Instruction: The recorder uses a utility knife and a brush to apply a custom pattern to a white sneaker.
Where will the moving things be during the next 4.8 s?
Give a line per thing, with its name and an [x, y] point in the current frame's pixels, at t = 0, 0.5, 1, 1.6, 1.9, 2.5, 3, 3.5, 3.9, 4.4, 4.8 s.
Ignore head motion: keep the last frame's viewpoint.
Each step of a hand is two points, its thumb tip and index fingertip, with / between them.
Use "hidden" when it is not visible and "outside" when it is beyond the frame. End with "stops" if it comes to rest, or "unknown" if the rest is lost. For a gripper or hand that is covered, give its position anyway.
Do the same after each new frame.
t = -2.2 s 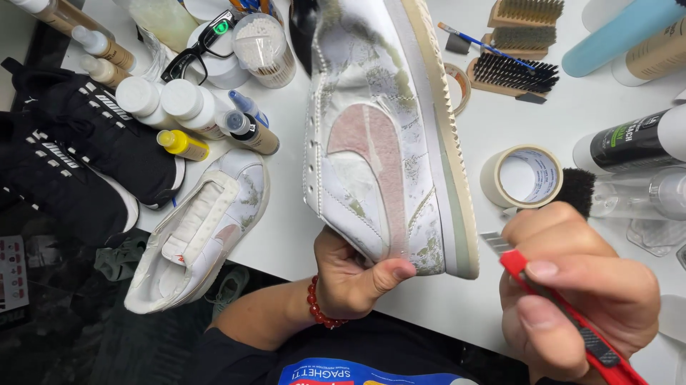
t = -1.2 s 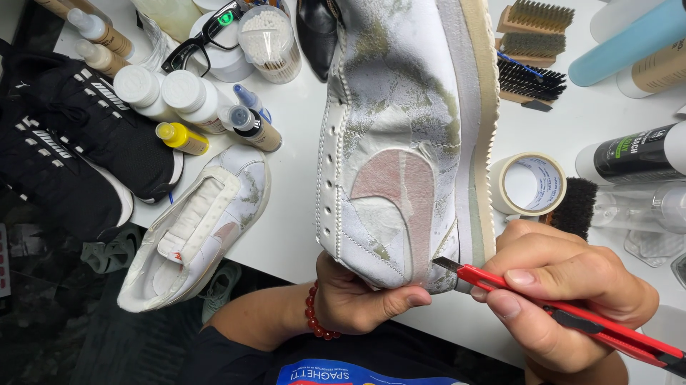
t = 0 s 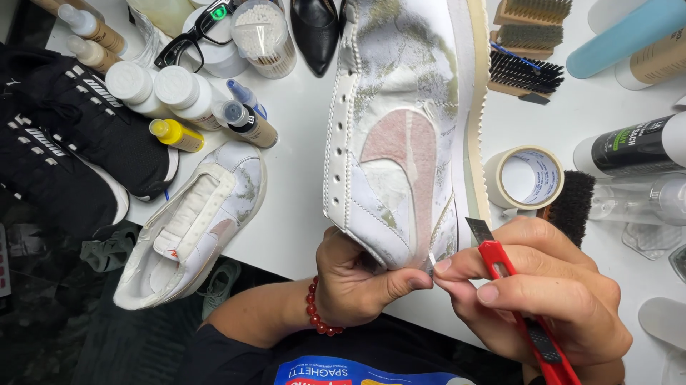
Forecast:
white sneaker with pink swoosh: [407, 128] [391, 126] [379, 129] [374, 127] [371, 125] [369, 122] [357, 121] [355, 119] [354, 120] [353, 127] [375, 144]
red utility knife: [525, 315] [514, 319] [490, 317] [485, 319] [484, 320] [541, 308] [502, 304] [526, 302] [572, 301] [644, 311] [645, 302]
strip of white masking tape: [432, 261] [420, 269] [406, 276] [403, 277] [401, 278] [419, 258] [391, 247] [396, 252] [420, 259] [462, 286] [494, 276]
left hand: [421, 285]/[415, 242] [402, 282]/[389, 207] [382, 264]/[374, 197] [374, 244]/[369, 186] [371, 235]/[369, 190] [375, 232]/[370, 195] [369, 214]/[365, 180] [357, 192]/[359, 172] [349, 185]/[352, 162] [346, 184]/[345, 141] [355, 246]/[356, 161]
right hand: [442, 277]/[491, 273] [439, 313]/[479, 296] [428, 321]/[457, 311] [430, 329]/[462, 319] [432, 328]/[463, 320] [445, 314]/[514, 287] [427, 294]/[484, 286] [454, 288]/[501, 282] [489, 286]/[527, 284] [521, 305]/[550, 304] [557, 285]/[591, 294]

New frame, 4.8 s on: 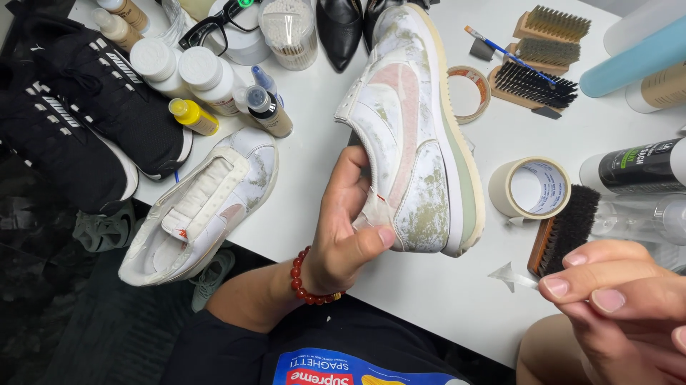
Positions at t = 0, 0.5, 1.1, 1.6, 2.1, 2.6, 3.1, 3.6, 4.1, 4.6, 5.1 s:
white sneaker with pink swoosh: [413, 134] [418, 134] [439, 140] [446, 144] [402, 154] [362, 159] [365, 157] [412, 157] stops
red utility knife: [668, 317] [671, 306] outside [661, 269] [633, 211] [486, 149] [475, 146] [554, 164] [627, 150] [666, 137] [667, 146]
strip of white masking tape: [512, 278] [491, 285] [511, 319] [493, 256] [477, 200] [449, 172] [440, 165] [460, 162] [473, 158] hidden hidden
left hand: [384, 232]/[390, 150] [387, 238]/[392, 186] [393, 252]/[394, 216] [384, 245]/[386, 210] [366, 240]/[367, 211] [350, 243]/[349, 214] [363, 249]/[364, 222] [421, 231]/[413, 206] [464, 161]/[478, 148] [473, 116]/[460, 105] [438, 91]/[459, 96]
right hand: [576, 293]/[612, 305] [552, 295]/[582, 280] [600, 372]/[599, 325] outside [554, 187]/[591, 162] [457, 152]/[461, 136] [443, 149]/[459, 132] [490, 160]/[506, 139] [566, 120]/[578, 110] [603, 96]/[618, 89] [605, 104]/[612, 96]

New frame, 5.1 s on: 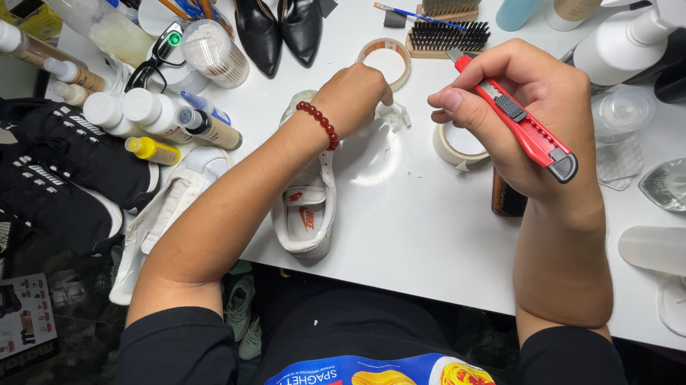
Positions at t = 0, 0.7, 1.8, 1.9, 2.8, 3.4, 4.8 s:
white sneaker with pink swoosh: [308, 187] [308, 187] [386, 192] [384, 205] [349, 255] [348, 257] [346, 244]
red utility knife: [514, 115] [498, 137] [460, 184] [453, 195] [460, 297] [449, 301] [420, 292]
left hand: [365, 102]/[387, 100] [350, 226]/[336, 168] [363, 198]/[344, 139] [374, 198]/[348, 115] [360, 222]/[377, 170] [364, 233]/[379, 177] [373, 266]/[366, 186]
right hand: [450, 94]/[457, 84] [453, 110]/[424, 101] [420, 197]/[441, 152] [420, 209]/[435, 166] [432, 275]/[441, 265] [414, 284]/[418, 270] [400, 295]/[409, 277]

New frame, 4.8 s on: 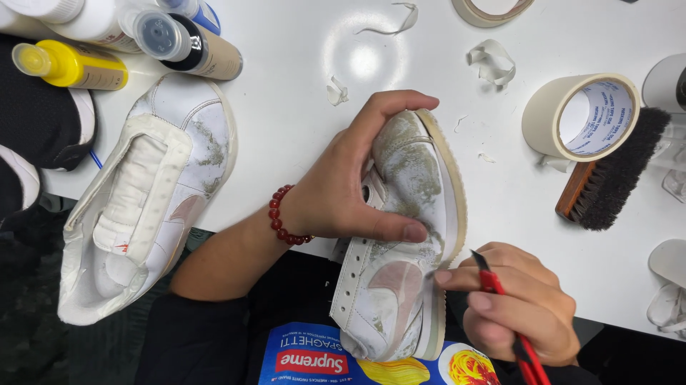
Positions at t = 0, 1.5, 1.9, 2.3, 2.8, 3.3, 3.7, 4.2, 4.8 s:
white sneaker with pink swoosh: [405, 235] [414, 258] [423, 260] [419, 260] [417, 268] [404, 246] [424, 261] [428, 272] [452, 242]
red utility knife: [509, 321] [511, 354] [501, 366] [515, 343] [518, 332] [582, 350] [537, 373] [542, 364] [584, 323]
left hand: [420, 243]/[423, 114] [452, 301]/[384, 201] [461, 299]/[398, 195] [459, 298]/[382, 204] [437, 336]/[374, 239] [399, 297]/[290, 203] [432, 252]/[424, 117] [445, 275]/[440, 149] [485, 207]/[492, 94]
right hand: [482, 323]/[484, 283] [438, 310]/[495, 324] [444, 314]/[479, 337] [436, 311]/[497, 311] [436, 317]/[498, 294] [558, 373]/[546, 306] [491, 332]/[517, 320] [474, 331]/[491, 313] [503, 276]/[521, 264]

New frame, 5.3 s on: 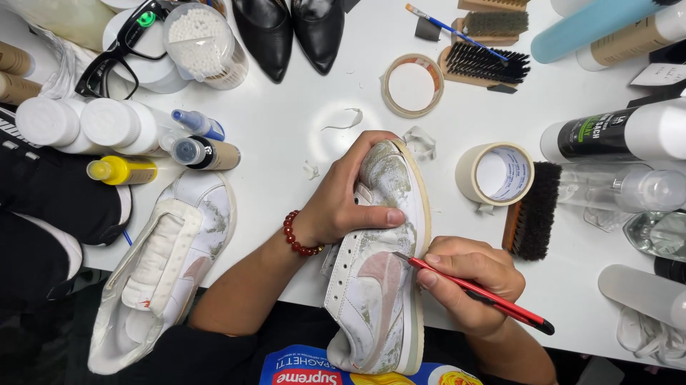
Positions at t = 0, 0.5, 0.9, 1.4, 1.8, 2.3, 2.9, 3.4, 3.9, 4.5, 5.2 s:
red utility knife: [474, 292] [470, 299] [468, 314] [474, 317] [476, 314] [475, 321] [478, 323] [477, 324] [480, 326] [479, 329] [477, 334]
left hand: [397, 220]/[400, 146] [394, 227]/[397, 150] [396, 235]/[400, 153] [399, 236]/[397, 155] [400, 236]/[399, 156] [397, 235]/[399, 157] [400, 240]/[399, 158] [403, 243]/[401, 161] [406, 245]/[406, 162] [398, 239]/[401, 146] [393, 233]/[389, 146]
right hand: [425, 272]/[431, 265] [418, 276]/[424, 268] [415, 284]/[423, 272] [424, 287]/[429, 273] [423, 289]/[426, 271] [422, 288]/[430, 275] [425, 293]/[431, 278] [422, 293]/[430, 279] [426, 296]/[441, 283] [430, 301]/[441, 285] [429, 302]/[443, 287]

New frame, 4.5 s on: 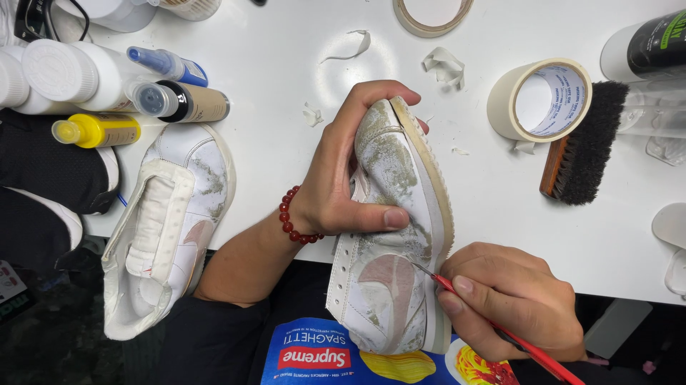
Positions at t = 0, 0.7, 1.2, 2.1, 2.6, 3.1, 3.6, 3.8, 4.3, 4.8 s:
white sneaker with pink swoosh: [392, 231] [393, 226] [394, 222] [391, 223] [389, 220] [387, 218] [391, 218] [395, 227] [393, 233] [394, 232]
red utility knife: [502, 327] [499, 333] [498, 336] [505, 330] [504, 330] [505, 334] [519, 336] [520, 326] [521, 321] [522, 317]
left hand: [403, 221]/[408, 95] [397, 213]/[393, 94] [390, 211]/[377, 88] [387, 213]/[368, 88] [381, 214]/[358, 85] [374, 207]/[353, 81] [376, 203]/[357, 80] [400, 213]/[389, 100] [418, 232]/[404, 121] [419, 232]/[404, 121]
right hand: [443, 288]/[456, 276] [442, 288]/[459, 277] [445, 294]/[460, 286] [443, 292]/[459, 277] [448, 287]/[464, 279] [447, 289]/[466, 284] [458, 291]/[480, 285] [464, 281]/[484, 272] [439, 288]/[445, 266] [439, 282]/[444, 263]

